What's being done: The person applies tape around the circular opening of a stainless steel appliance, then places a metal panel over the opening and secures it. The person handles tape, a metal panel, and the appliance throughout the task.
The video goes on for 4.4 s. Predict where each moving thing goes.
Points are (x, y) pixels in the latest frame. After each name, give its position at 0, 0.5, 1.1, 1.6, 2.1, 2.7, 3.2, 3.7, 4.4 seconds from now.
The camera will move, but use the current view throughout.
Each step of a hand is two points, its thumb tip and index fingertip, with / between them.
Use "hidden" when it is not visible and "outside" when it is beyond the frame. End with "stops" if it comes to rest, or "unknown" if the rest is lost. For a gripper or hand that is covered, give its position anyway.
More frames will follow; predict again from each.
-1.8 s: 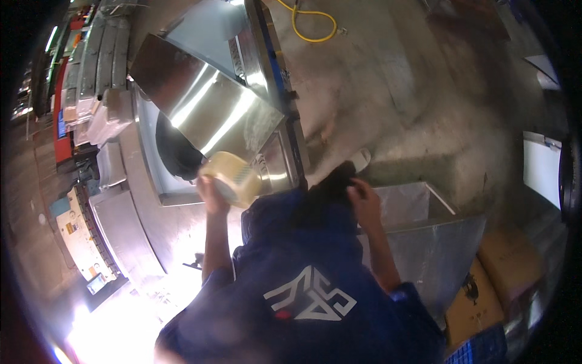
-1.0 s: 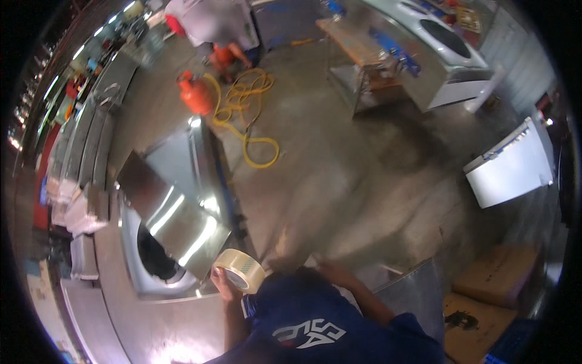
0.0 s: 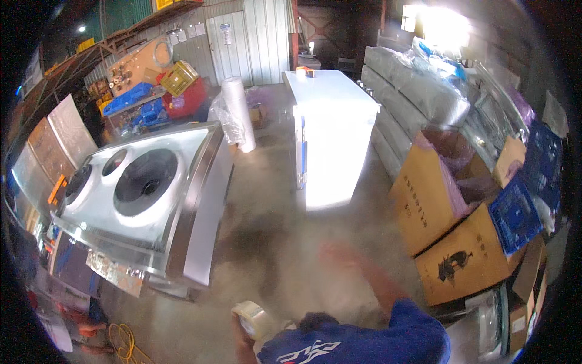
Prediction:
roll of clear packing tape: (252, 320) (265, 236) (296, 218) (315, 322) outside outside stops
left hand: (231, 314)/(242, 307) (248, 215)/(256, 220) (282, 218)/(287, 225) (308, 334)/(312, 334) outside outside unknown
right hand: (323, 253)/(320, 249) (330, 74)/(328, 70) (302, 65)/(299, 60) unknown

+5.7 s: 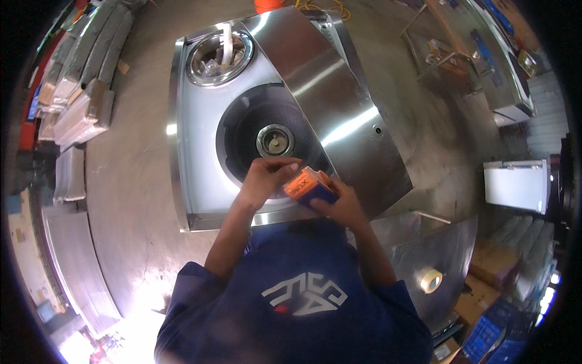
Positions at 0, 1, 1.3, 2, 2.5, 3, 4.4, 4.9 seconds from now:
blue and orange tape dispenser: (310, 187) (285, 154) (282, 151) (357, 206) (357, 283) (375, 270) hidden hidden
strip of clear tape: hidden (267, 141) (260, 138) (282, 169) (279, 175) (264, 155) (273, 143) (271, 146)
left hand: (295, 167)/(297, 164) (254, 115)/(253, 112) (243, 117)/(243, 113) (262, 174)/(258, 167) (289, 166)/(287, 160) (259, 147)/(258, 143) (259, 130)/(257, 121) (251, 140)/(254, 135)
right hand: (312, 203)/(321, 181) (289, 160)/(310, 165) (289, 161)/(309, 167) (352, 219)/(367, 225) (355, 287)/(357, 293) (271, 176)/(270, 164) (288, 148)/(292, 147) (285, 159)/(289, 155)

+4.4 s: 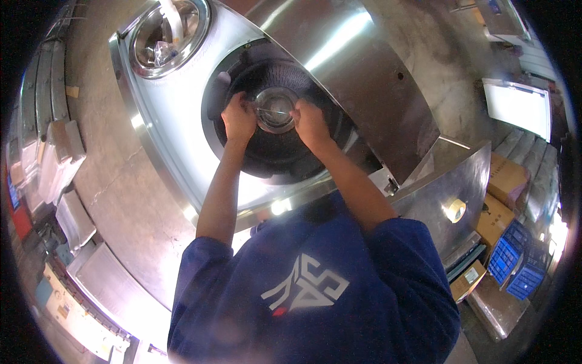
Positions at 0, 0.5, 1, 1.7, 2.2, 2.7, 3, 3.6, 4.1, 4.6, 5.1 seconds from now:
left hand: (252, 103)/(245, 91) (246, 117)/(247, 110) (246, 118)/(248, 111) (247, 116)/(247, 109) (254, 111)/(250, 108) (245, 128)/(245, 127) (249, 135)/(246, 134) (255, 139)/(247, 129) (269, 143)/(259, 119) (272, 149)/(257, 122) (273, 147)/(257, 120)
right hand: (293, 112)/(298, 109) (293, 125)/(296, 120) (293, 124)/(294, 120) (294, 121)/(295, 117) (295, 118)/(296, 113) (292, 125)/(293, 121) (293, 125)/(292, 120) (290, 125)/(289, 126) (292, 126)/(292, 126) (280, 142)/(284, 138) (283, 143)/(288, 135)

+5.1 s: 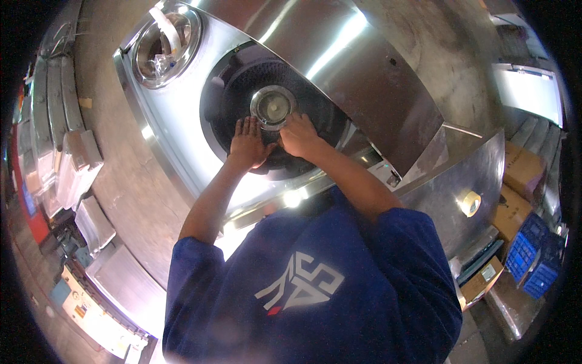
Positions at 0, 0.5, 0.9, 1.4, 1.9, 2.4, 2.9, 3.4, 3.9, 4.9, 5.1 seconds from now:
blue and orange tape dispenser: hidden (419, 227) (419, 227) (407, 224) (426, 205) (380, 209) (392, 210) (447, 187) (423, 219) hidden hidden
strip of clear tape: hidden hidden hidden hidden hidden hidden (297, 158) (352, 195) (295, 181) (266, 109) (271, 102)
left hand: (273, 145)/(257, 120) (273, 142)/(255, 118) (269, 143)/(254, 124) (291, 137)/(280, 127) (361, 182)/(362, 157) (353, 182)/(355, 178) (259, 137)/(269, 133) (309, 202)/(313, 192) (273, 176)/(272, 166) (241, 110)/(235, 106) (247, 98)/(239, 90)
right hand: (282, 140)/(288, 132) (281, 151)/(285, 132) (399, 194)/(397, 191) (393, 222)/(399, 227) (414, 211)/(418, 211) (384, 209)/(385, 179) (386, 209)/(390, 183) (433, 188)/(428, 190) (420, 213)/(421, 214) (287, 117)/(291, 112) (291, 105)/(297, 98)

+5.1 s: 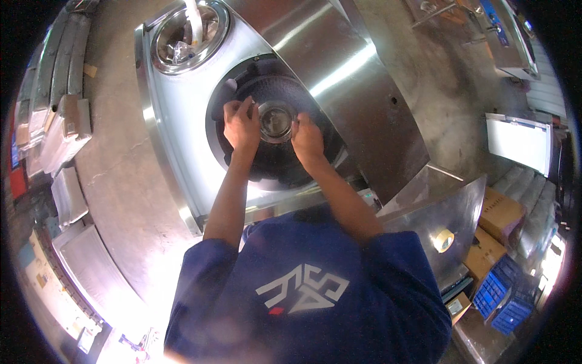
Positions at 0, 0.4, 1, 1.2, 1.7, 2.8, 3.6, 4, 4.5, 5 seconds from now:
blue and orange tape dispenser: hidden hidden hidden hidden hidden (408, 243) (392, 248) (402, 231) (393, 228) (400, 226)
left hand: (256, 107)/(250, 97) (259, 107)/(258, 93) (256, 109)/(257, 94) (267, 115)/(269, 99) (277, 132)/(278, 107) (264, 129)/(259, 109) (292, 168)/(299, 154) (360, 208)/(371, 189) (395, 205)/(394, 202) (387, 165)/(386, 162)
right hand: (294, 122)/(300, 117) (302, 114)/(304, 110) (298, 116)/(302, 110) (294, 119)/(300, 112) (278, 121)/(280, 104) (278, 141)/(283, 117) (381, 244)/(385, 251) (388, 240)/(393, 237) (383, 243)/(392, 228) (383, 234)/(388, 226)

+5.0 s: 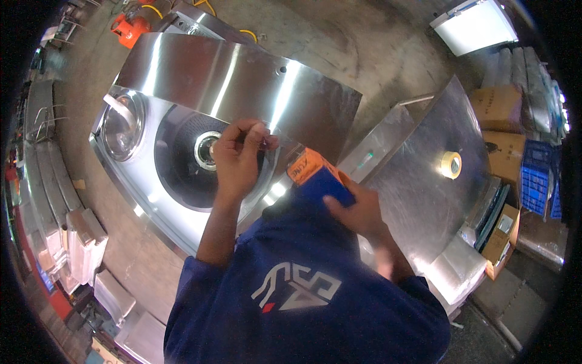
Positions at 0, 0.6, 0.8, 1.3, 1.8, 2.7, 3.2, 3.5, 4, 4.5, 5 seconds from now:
blue and orange tape dispenser: (319, 177) (400, 204) (397, 212) (379, 210) hidden hidden hidden hidden hidden hidden hidden
strip of clear tape: (286, 146) (270, 167) (266, 168) (230, 182) (207, 156) (214, 159) (218, 153) (217, 152) (212, 153) stops
left hand: (265, 130)/(267, 128) (258, 163)/(254, 157) (250, 162)/(246, 157) (216, 175)/(213, 172) (196, 161)/(191, 161) (208, 168)/(202, 165) (219, 167)/(217, 161) (224, 165)/(221, 162) (214, 164)/(207, 159) (205, 172)/(201, 165) (213, 174)/(208, 168)
right hand: (323, 195)/(334, 184) (395, 200)/(398, 200) (392, 207)/(398, 209) (237, 183)/(237, 175) (213, 149)/(219, 148) (218, 151)/(221, 145) (223, 146)/(224, 144) (224, 146)/(225, 146) (213, 146)/(216, 145) stops

